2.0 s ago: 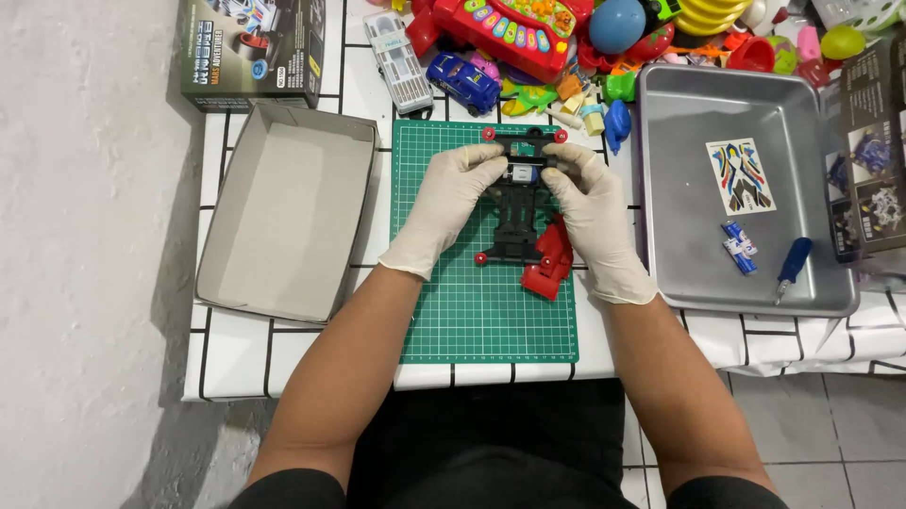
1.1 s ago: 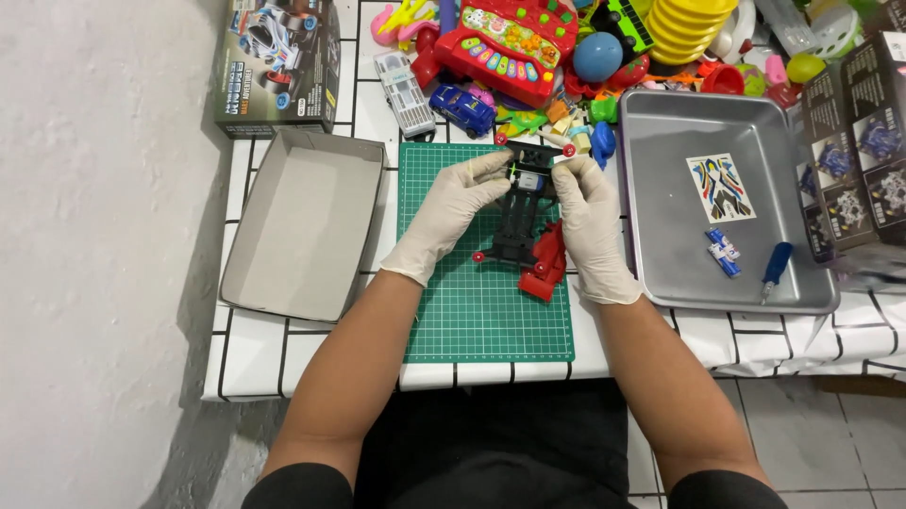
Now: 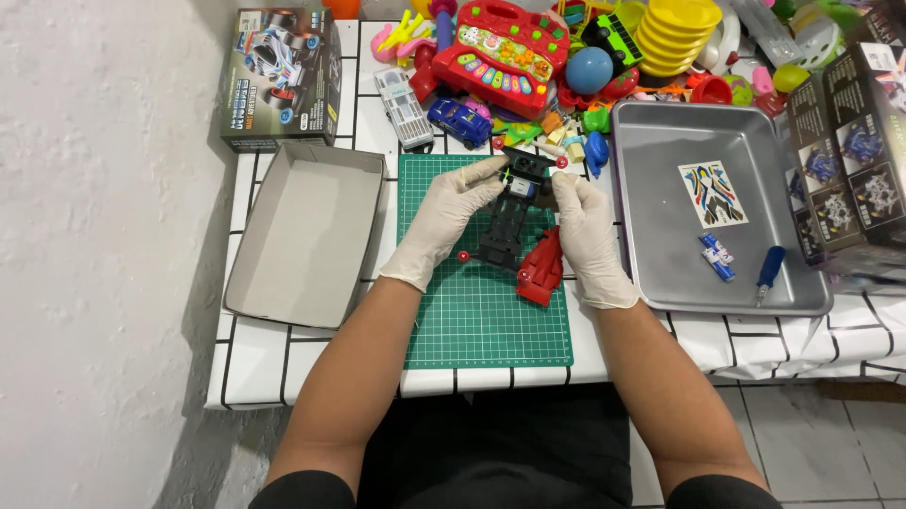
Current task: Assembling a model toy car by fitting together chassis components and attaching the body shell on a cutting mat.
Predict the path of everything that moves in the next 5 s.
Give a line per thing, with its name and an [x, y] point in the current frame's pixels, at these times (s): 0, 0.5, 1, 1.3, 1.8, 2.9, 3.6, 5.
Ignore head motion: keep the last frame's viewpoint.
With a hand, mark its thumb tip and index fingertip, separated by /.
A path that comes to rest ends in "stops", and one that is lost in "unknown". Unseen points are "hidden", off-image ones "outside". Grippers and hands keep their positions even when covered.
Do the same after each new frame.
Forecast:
black toy car chassis: [511, 211] [508, 208] [492, 168] [507, 162] [523, 203] [481, 156] [469, 156] [471, 157]
small black wheel: hidden hidden hidden hidden hidden [537, 185] [514, 180] [508, 188]
left hand: [509, 184]/[504, 155] [508, 184]/[503, 153] [482, 158]/[453, 122] [484, 157]/[470, 128] [457, 148]/[510, 181] [477, 143]/[486, 151] [472, 144]/[478, 137] [492, 159]/[493, 142]
right hand: [561, 182]/[552, 192] [559, 180]/[548, 184] [520, 192]/[539, 152] [531, 186]/[551, 148] [564, 176]/[571, 148] [532, 191]/[533, 177] [514, 185]/[522, 158] [507, 192]/[510, 171]

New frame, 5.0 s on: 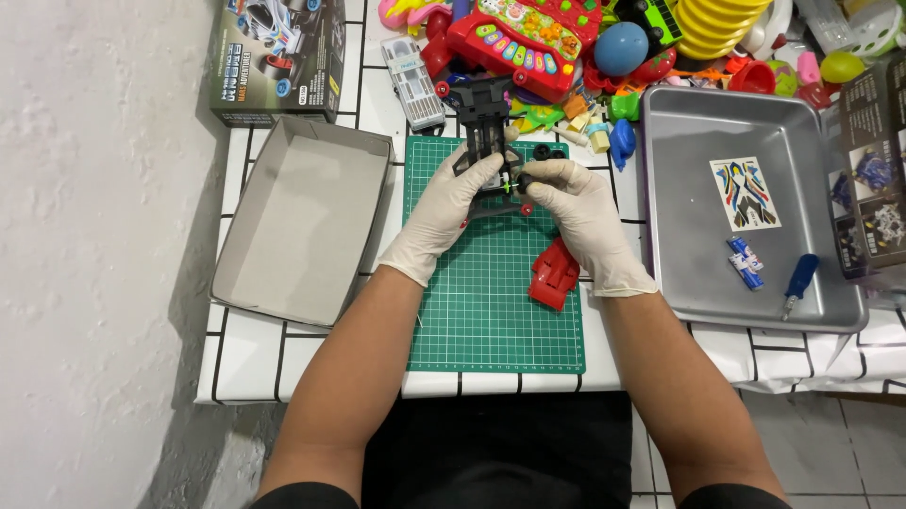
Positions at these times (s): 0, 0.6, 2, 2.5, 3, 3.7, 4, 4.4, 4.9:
left hand: [511, 153]/[512, 132] [520, 156]/[517, 129] [513, 153]/[517, 130] [505, 138]/[502, 126] [493, 142]/[496, 142] [505, 141]/[501, 142] [498, 142]/[501, 143] stops
right hand: [523, 187]/[527, 164] [519, 193]/[524, 165] [524, 189]/[527, 165] [531, 186]/[531, 178] [538, 181]/[529, 191] [531, 193]/[525, 187] [528, 194]/[520, 182] stops

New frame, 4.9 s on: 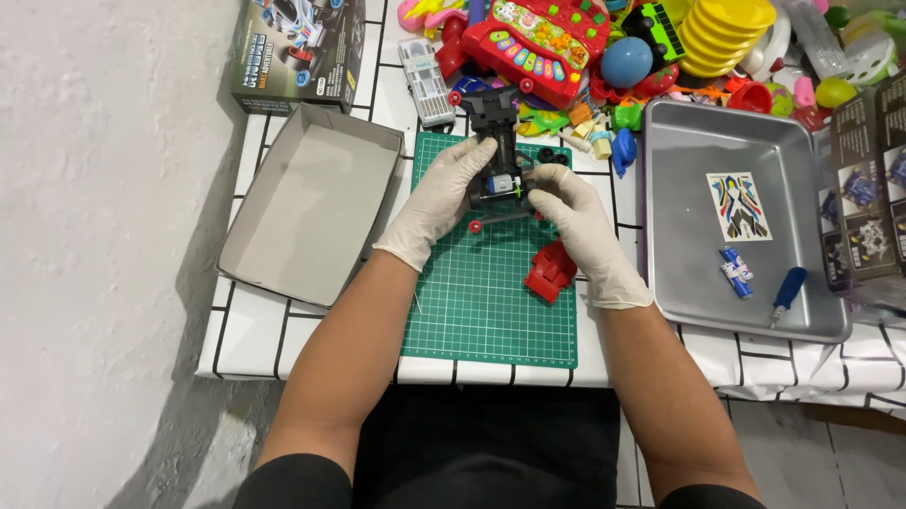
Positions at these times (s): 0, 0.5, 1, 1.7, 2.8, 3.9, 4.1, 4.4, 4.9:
black toy car chassis: [498, 156] [499, 157] [498, 157] [500, 158] [422, 153] [456, 216] [472, 204] [482, 193] [492, 165]
small black wheel: [529, 184] [528, 188] [529, 187] [530, 189] [461, 195] [474, 250] [486, 240] [496, 231] [516, 201]
thin metal axle rod: [418, 300] [418, 300] [418, 300] [418, 300] hidden [506, 287] [512, 258] [513, 254] [515, 247]
left hand: [504, 136]/[512, 137] [503, 138]/[512, 140] [502, 137]/[510, 143] [504, 140]/[510, 143] [409, 131]/[438, 137] [448, 203]/[436, 181] [469, 195]/[455, 170] [482, 181]/[470, 162] [477, 151]/[473, 131]
right hand: [528, 191]/[524, 175] [533, 187]/[525, 187] [528, 196]/[522, 181] [529, 182]/[522, 198] [414, 325]/[403, 295] [500, 271]/[513, 259] [508, 241]/[520, 231] [568, 216]/[572, 203] [728, 274]/[744, 272]

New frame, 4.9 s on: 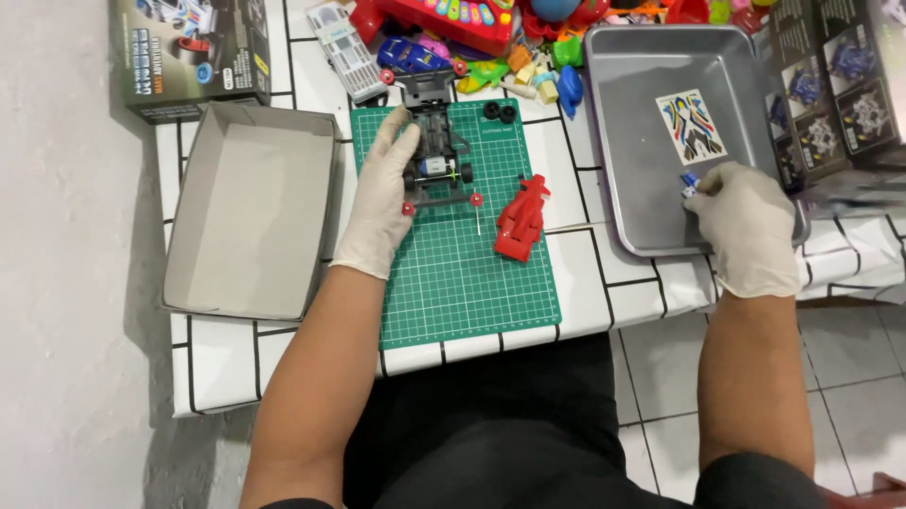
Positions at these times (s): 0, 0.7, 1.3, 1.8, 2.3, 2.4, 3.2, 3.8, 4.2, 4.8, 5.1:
blue and white AA battery: [692, 184] [507, 101] [422, 135] [423, 134] [429, 122] [429, 123] [433, 126] [434, 123] [431, 121] [439, 128] [439, 130]
left hand: [412, 128]/[406, 105] [393, 107]/[433, 102] [410, 119]/[419, 87] [413, 120]/[421, 87] [418, 118]/[425, 84] [418, 116]/[425, 82] [421, 123]/[425, 92] [419, 120]/[421, 87] [416, 120]/[416, 88] [447, 133]/[438, 93] [445, 136]/[436, 95]
right hand: [688, 202]/[703, 196] [505, 101]/[509, 65] [427, 161]/[430, 147] [434, 159]/[426, 142] [441, 138]/[445, 116] [440, 138]/[445, 116] [439, 144]/[443, 128] [441, 144]/[443, 137] [439, 139]/[441, 135] [444, 156]/[446, 142] [445, 149]/[447, 139]

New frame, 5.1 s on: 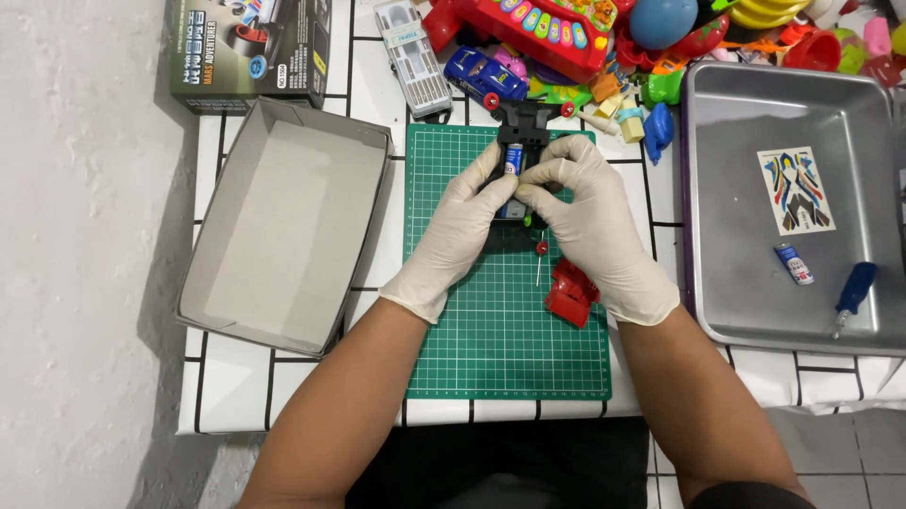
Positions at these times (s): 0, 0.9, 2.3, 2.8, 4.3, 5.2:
black toy car chassis: [520, 174] [517, 175] [516, 171] [525, 173] [493, 179] [527, 204]
small black wheel: hidden [545, 220] [540, 214] [548, 216] [530, 214] [546, 252]
blue and white AA battery: [511, 168] [507, 168] [508, 165] [517, 168] [483, 168] [521, 199]
blue and white AA battery: [794, 263] [796, 263] [526, 171] [534, 172] [501, 172] [536, 204]
left hand: [517, 175]/[513, 126] [514, 175]/[524, 136] [513, 172]/[507, 121] [533, 178]/[525, 120] [514, 165]/[495, 147] [549, 207]/[532, 186]
right hand: [515, 191]/[518, 179] [788, 266]/[801, 260] [531, 167]/[535, 139] [533, 163]/[547, 143] [560, 162]/[550, 138] [536, 170]/[542, 164]

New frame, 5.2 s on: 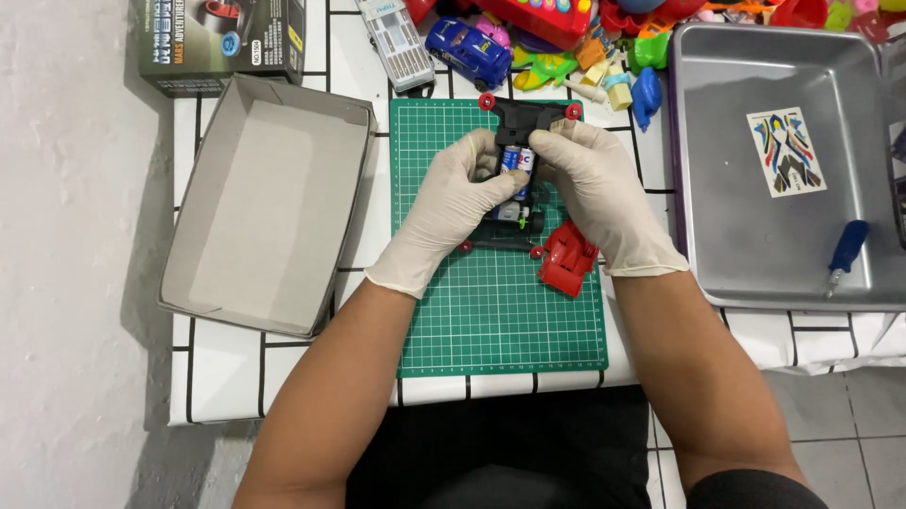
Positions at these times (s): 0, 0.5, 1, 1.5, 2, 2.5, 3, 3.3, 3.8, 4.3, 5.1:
black toy car chassis: [515, 174] [514, 176] [516, 174] [516, 179] [461, 131] [466, 136] [478, 140] stops
small black wheel: [537, 222] [536, 226] [539, 223] [537, 227] [508, 169] [513, 176] [518, 180] [514, 171] [513, 176] stops
blue and white AA battery: [508, 168] [507, 171] [507, 168] [509, 174] [449, 123] [455, 129] [467, 136] stops
blue and white AA battery: [524, 170] [522, 174] [524, 171] [525, 178] [466, 119] [474, 127] [485, 134] stops
left hand: [538, 175]/[519, 155] [528, 181]/[515, 164] [536, 174]/[523, 154] [532, 184]/[517, 166] [478, 119]/[459, 99] [484, 128]/[466, 101] [493, 134]/[481, 102] [494, 136]/[474, 96] [494, 132]/[476, 93] [498, 135]/[480, 99] [496, 133]/[481, 103]
right hand: [523, 138]/[529, 133] [526, 145]/[530, 144] [525, 139]/[528, 136] [519, 151]/[523, 140] [516, 158]/[514, 120] [501, 180]/[504, 162] [509, 163]/[511, 119] [506, 186]/[504, 135] [509, 175]/[505, 131] [511, 173]/[507, 140] [502, 177]/[506, 124]

